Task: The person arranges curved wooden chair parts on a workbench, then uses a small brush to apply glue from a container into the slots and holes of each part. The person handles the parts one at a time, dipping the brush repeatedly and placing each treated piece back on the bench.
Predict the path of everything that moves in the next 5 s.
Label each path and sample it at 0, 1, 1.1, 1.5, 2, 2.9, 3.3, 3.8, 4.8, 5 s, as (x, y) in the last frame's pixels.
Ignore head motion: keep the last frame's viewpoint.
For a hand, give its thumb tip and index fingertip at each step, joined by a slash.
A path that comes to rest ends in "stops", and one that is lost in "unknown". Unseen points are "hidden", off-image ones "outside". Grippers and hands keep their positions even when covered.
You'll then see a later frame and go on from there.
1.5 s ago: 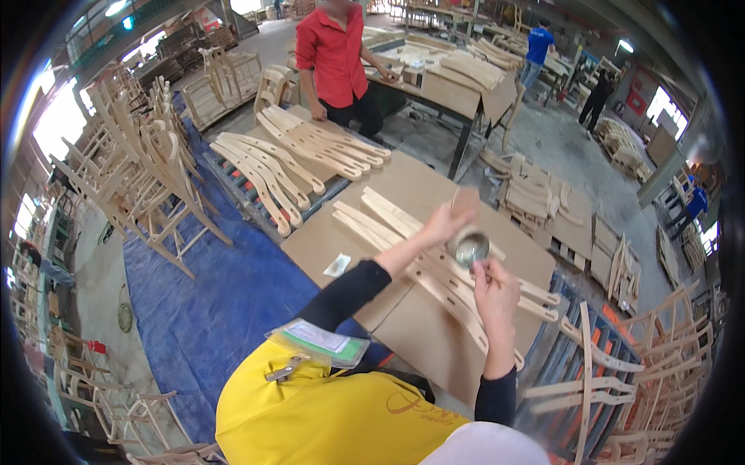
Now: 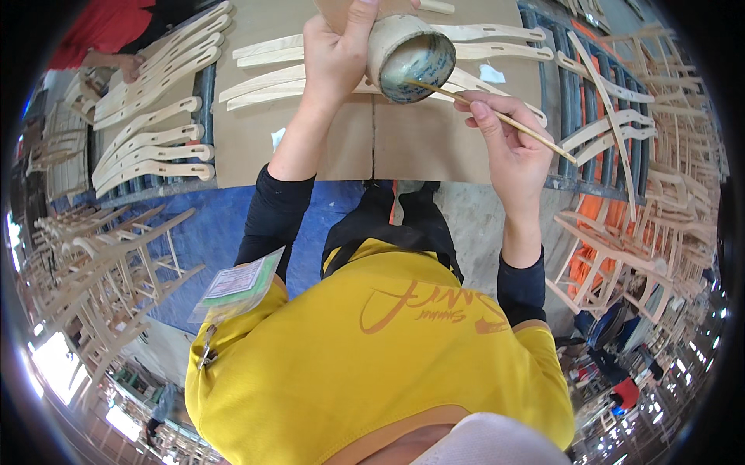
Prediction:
round glue cup with wooden handle: (406, 55) (411, 89) (410, 94) (398, 116) (372, 165) (368, 177) (363, 171) (366, 134) (468, 19) (474, 13)
thin wooden glue brush: (495, 115) (459, 108) (456, 113) (469, 122) (525, 120) (509, 111) (516, 110) (518, 117) (514, 88) (517, 78)
left hand: outside (390, 53)/(400, 54) (389, 61)/(397, 62) (377, 89)/(387, 88) (352, 132)/(361, 132) (349, 146)/(356, 145) (344, 139)/(353, 139) (345, 101)/(354, 101) outside outside
right hand: (478, 107)/(473, 97) (468, 109)/(463, 106) (463, 113)/(456, 112) (482, 121)/(474, 121) (515, 113)/(519, 118) (501, 109)/(505, 112) (504, 106)/(508, 110) (511, 113)/(515, 116) (508, 83)/(515, 78) (509, 74)/(515, 70)

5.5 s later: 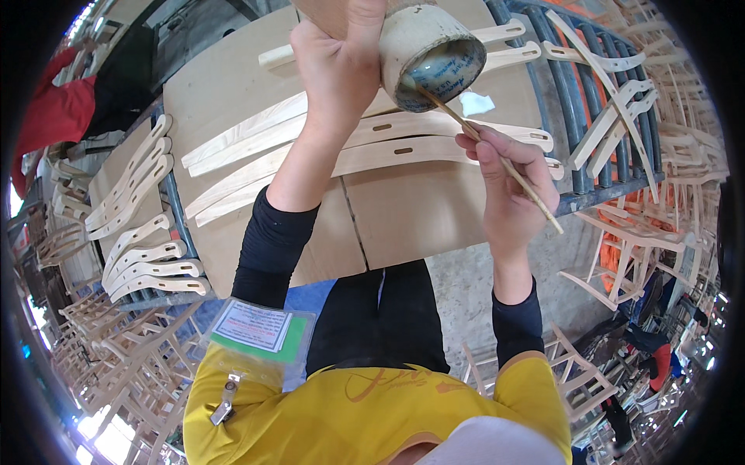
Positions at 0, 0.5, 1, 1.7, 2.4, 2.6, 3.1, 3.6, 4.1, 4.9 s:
round glue cup with wooden handle: (426, 55) (413, 84) (406, 121) (360, 194) (354, 189) (351, 181) (347, 124) (402, 36) hidden hidden
thin wooden glue brush: (490, 151) (479, 127) (485, 133) (506, 121) (494, 122) (493, 124) (535, 134) (556, 170) (661, 226) hidden
left hand: outside (370, 28)/(393, 30) (375, 78)/(389, 81) (328, 153)/(343, 150) (319, 150)/(336, 146) (316, 142)/(333, 139) (307, 73)/(325, 71) outside unknown
right hand: (479, 148)/(487, 138) (494, 133)/(490, 126) (507, 132)/(500, 131) (491, 120)/(497, 124) (484, 121)/(488, 121) (482, 123)/(488, 121) (524, 131)/(524, 126) (524, 149)/(539, 139) (637, 203)/(667, 186) unknown

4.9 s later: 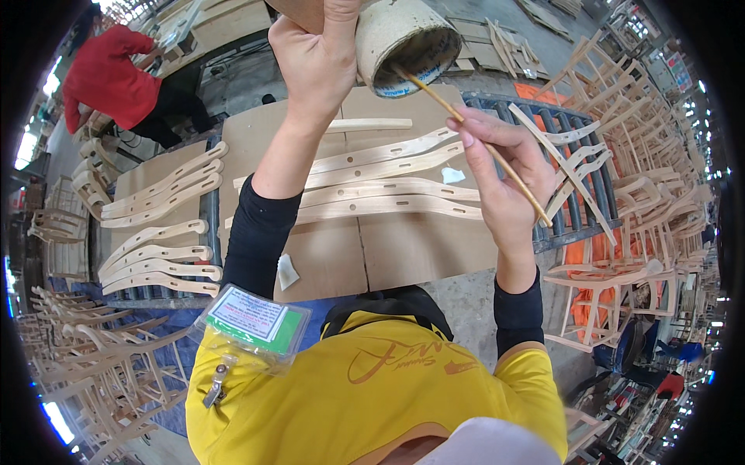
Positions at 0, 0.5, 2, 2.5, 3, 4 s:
round glue cup with wooden handle: (404, 45) (394, 55) (372, 201) (367, 203) (366, 204) (353, 167)
thin wooden glue brush: (477, 134) (457, 120) (471, 143) (470, 141) (465, 142) (475, 135)
left hand: outside outside (352, 171)/(358, 180) (345, 175)/(353, 181) (342, 175)/(351, 181) (327, 135)/(333, 139)
right hand: (467, 139)/(471, 128) (466, 122)/(462, 118) (464, 144)/(470, 145) (463, 143)/(466, 143) (458, 144)/(462, 145) (472, 134)/(475, 134)

